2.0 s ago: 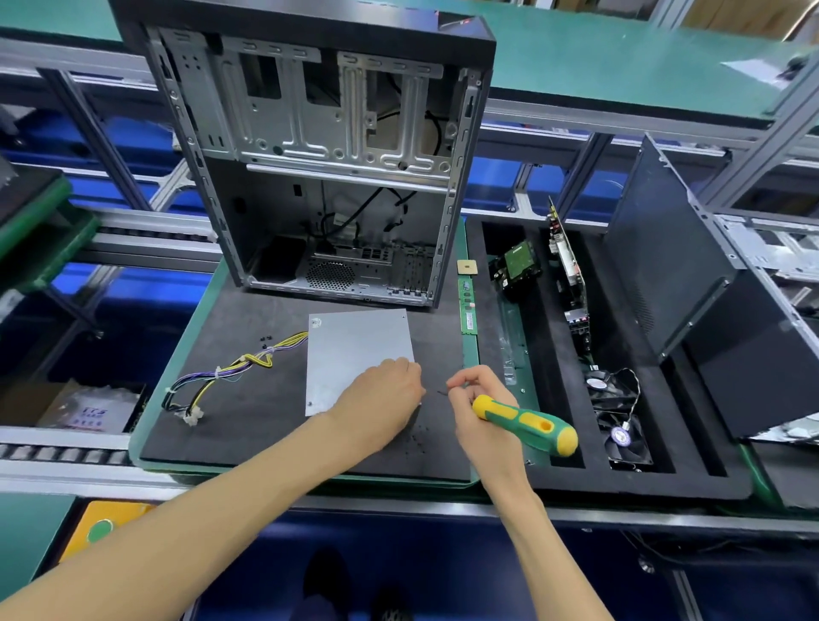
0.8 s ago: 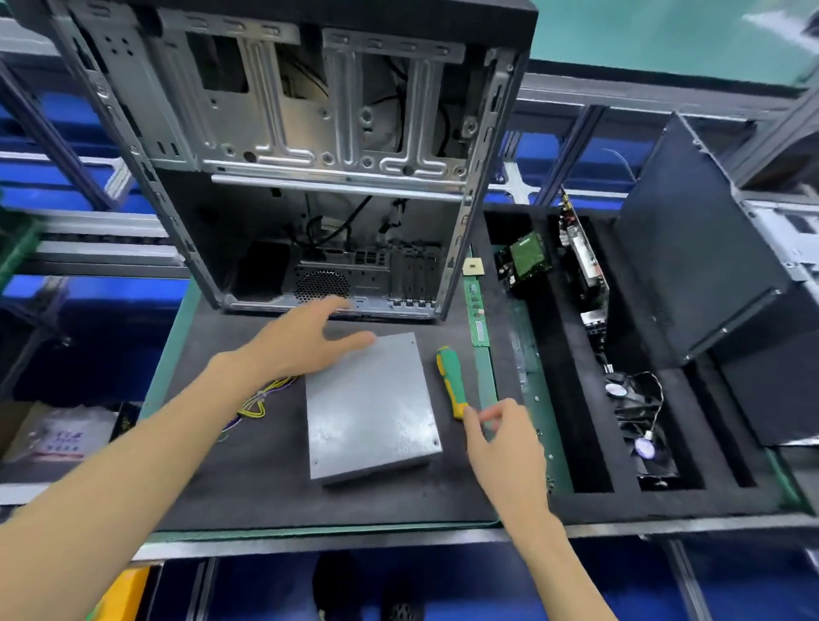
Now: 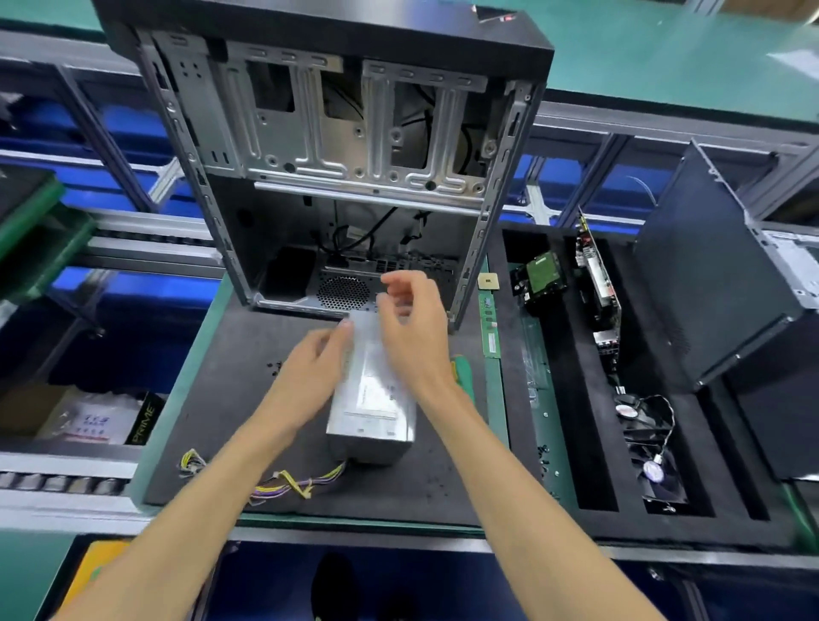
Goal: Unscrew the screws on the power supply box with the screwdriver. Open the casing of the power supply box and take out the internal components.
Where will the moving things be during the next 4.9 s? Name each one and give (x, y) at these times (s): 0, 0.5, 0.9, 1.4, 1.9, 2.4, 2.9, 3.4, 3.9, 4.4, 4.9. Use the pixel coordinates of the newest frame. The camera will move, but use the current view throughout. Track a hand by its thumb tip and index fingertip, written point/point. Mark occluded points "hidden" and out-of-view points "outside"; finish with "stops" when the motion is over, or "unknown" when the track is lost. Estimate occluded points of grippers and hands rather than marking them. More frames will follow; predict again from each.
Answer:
power supply box with circuit board and wires: (372, 394) (364, 387) (386, 391) (405, 423) (379, 420) (392, 425) (404, 426) (441, 426) (447, 435) (453, 416) (477, 421)
grey U-shaped metal cover: (371, 384) (354, 376) (384, 390) (363, 423) (379, 396) (339, 418) (342, 424) (379, 429) (296, 440) (301, 444) (304, 442)
left hand: (352, 319)/(357, 333) (367, 374)/(371, 360) (369, 345)/(377, 347) (368, 326)/(408, 368) (391, 376)/(355, 371) (352, 397)/(348, 378) (341, 406)/(329, 367) (362, 392)/(352, 371) (268, 349)/(273, 367) (261, 411)/(272, 421) (378, 357)/(382, 357)
right hand: (390, 295)/(385, 282) (383, 340)/(382, 330) (450, 337)/(394, 345) (441, 335)/(409, 348) (404, 430)/(399, 379) (404, 391)/(391, 376) (426, 379)/(427, 351) (462, 379)/(452, 352) (504, 420)/(484, 413) (500, 418)/(474, 410) (526, 436)/(502, 420)

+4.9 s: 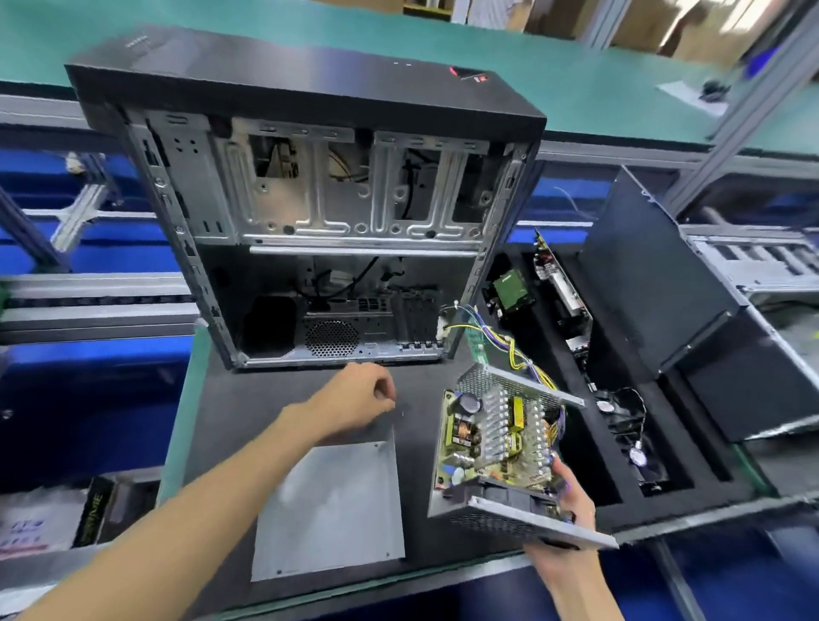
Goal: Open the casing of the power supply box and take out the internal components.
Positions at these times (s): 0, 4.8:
grey U-shaped metal cover: (330, 507) (325, 428)
left hand: (389, 403)/(392, 401) (258, 412)/(272, 397)

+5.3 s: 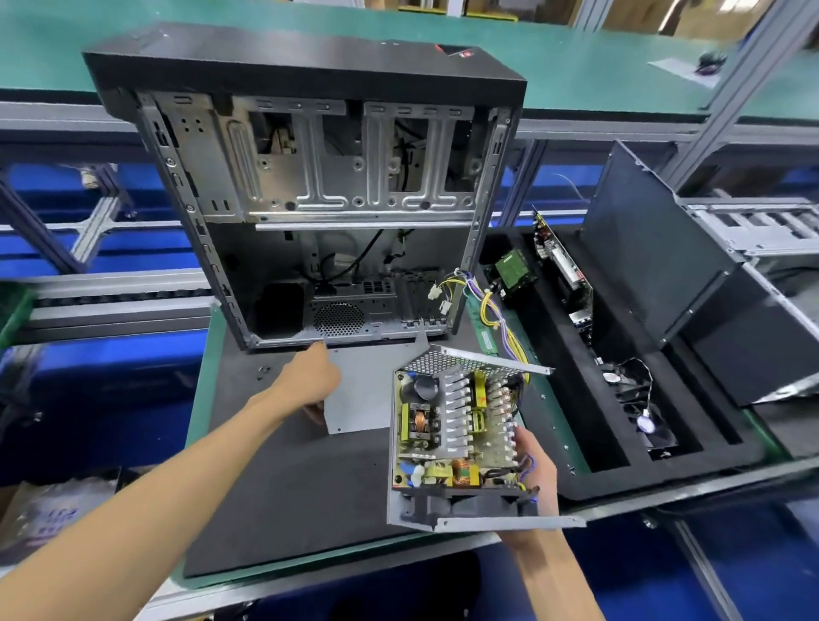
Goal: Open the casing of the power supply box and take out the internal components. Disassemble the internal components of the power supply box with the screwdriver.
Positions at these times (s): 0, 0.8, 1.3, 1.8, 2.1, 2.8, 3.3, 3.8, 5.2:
green and yellow screwdriver: hidden (477, 391) (479, 376) (506, 360) (479, 366) (567, 288) (551, 295) (546, 297) (573, 304)
power supply box with circuit board and wires: hidden (422, 442) (422, 439) (420, 443) (412, 444) (432, 400) stops
grey U-shaped metal cover: (363, 388) (278, 451) stops
left hand: (318, 372)/(322, 361) (277, 380)/(270, 372) (453, 516)/(449, 472) (440, 506)/(401, 438) (432, 504)/(375, 477) (408, 361)/(405, 370) (402, 362)/(401, 377) (407, 363)/(404, 378) (407, 362)/(405, 384)

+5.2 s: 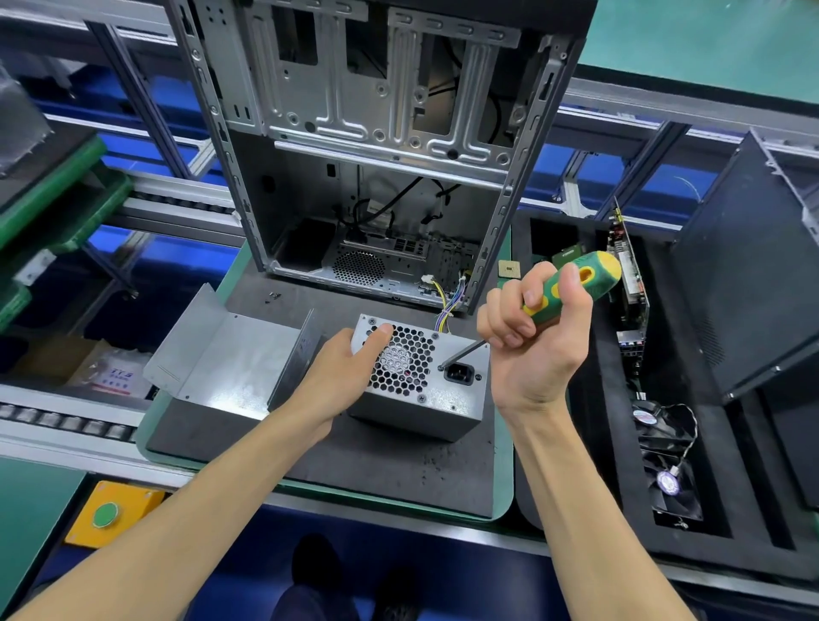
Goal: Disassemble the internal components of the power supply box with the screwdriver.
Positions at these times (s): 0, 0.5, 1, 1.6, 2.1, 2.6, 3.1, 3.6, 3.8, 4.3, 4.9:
green and yellow screwdriver: (561, 292) (498, 291) (462, 283) (477, 312) (474, 323) (472, 335) (470, 346) (499, 330) (510, 324) (533, 312) (599, 315)
power supply box with circuit board and wires: (417, 378) (417, 378) (422, 407) stops
left hand: (386, 320)/(386, 344) (389, 319)/(389, 341) (467, 282)/(530, 267) (517, 323)/(518, 287) (568, 308)/(527, 262) (539, 311)/(534, 298) (578, 300)/(507, 257) (554, 333)/(541, 301) (603, 321)/(498, 294) (432, 376)/(440, 364) (418, 377)/(429, 369)
right hand: (555, 262)/(525, 304) (436, 278)/(468, 329) (420, 315)/(452, 325) (434, 341)/(462, 367) (434, 343)/(432, 357) (444, 357)/(445, 373) (435, 339)/(457, 373) (446, 352)/(434, 361) (448, 356)/(464, 372) (442, 360)/(463, 340) (493, 336)/(523, 361)

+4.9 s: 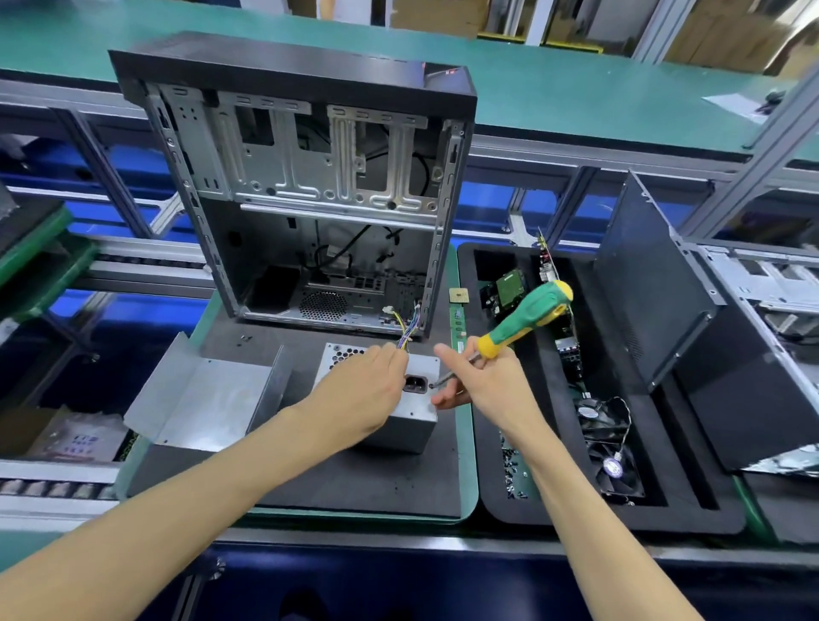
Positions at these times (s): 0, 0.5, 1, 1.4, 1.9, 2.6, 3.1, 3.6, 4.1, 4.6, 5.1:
green and yellow screwdriver: (518, 323) (503, 324) (475, 337) (447, 322) (468, 323) (474, 295) (446, 358) (486, 317) (503, 345) (479, 321) (459, 321)
left hand: (380, 394)/(388, 385) (397, 381)/(387, 378) (418, 323)/(445, 290) (493, 302)/(462, 286) (516, 325)/(482, 292) (493, 319)/(485, 298) (503, 304)/(477, 276) (437, 296)/(437, 311) (407, 370)/(400, 371) (404, 384)/(408, 376) (425, 381)/(430, 382)
right hand: (439, 350)/(465, 368) (434, 353)/(456, 373) (435, 376)/(449, 377) (411, 354)/(428, 359) (436, 360)/(438, 373) (437, 363)/(443, 365) (427, 364)/(432, 373) (438, 369)/(439, 361) (442, 381)/(447, 360) (438, 379)/(438, 366) (469, 357)/(451, 359)

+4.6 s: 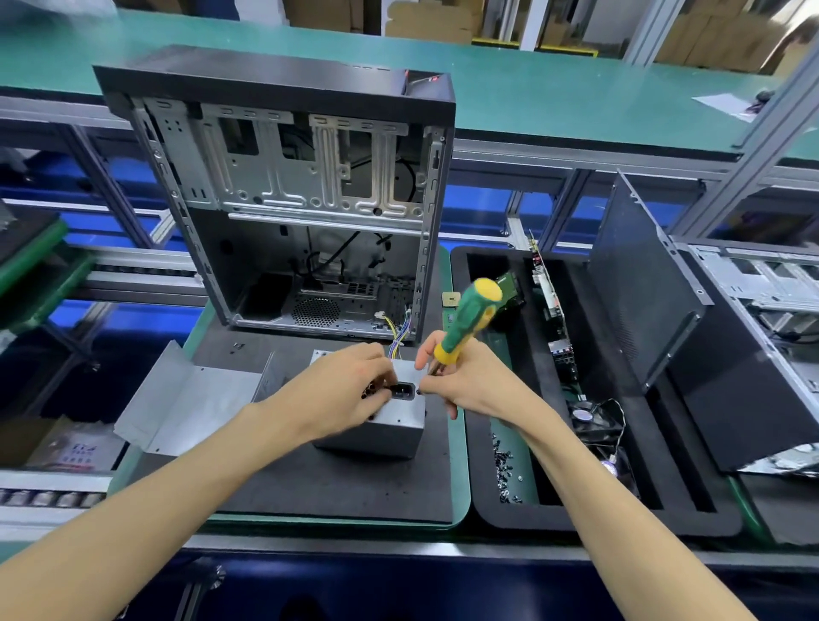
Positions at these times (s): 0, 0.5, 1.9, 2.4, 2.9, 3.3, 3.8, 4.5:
green and yellow screwdriver: (465, 325) (446, 326) (510, 314) (457, 311) (458, 309) (426, 304) (414, 301) (405, 313)
left hand: (391, 389)/(396, 381) (412, 386)/(417, 387) (254, 342)/(244, 351) (253, 324)/(237, 346) (321, 317)/(311, 336) (430, 303)/(427, 279) (426, 302)/(406, 290) (418, 319)/(391, 281)
right hand: (426, 384)/(424, 371) (456, 361)/(439, 363) (425, 327)/(412, 318) (388, 367)/(400, 360) (395, 368)/(402, 361) (384, 368)/(378, 375) (382, 366)/(386, 379) (381, 376)/(383, 372)

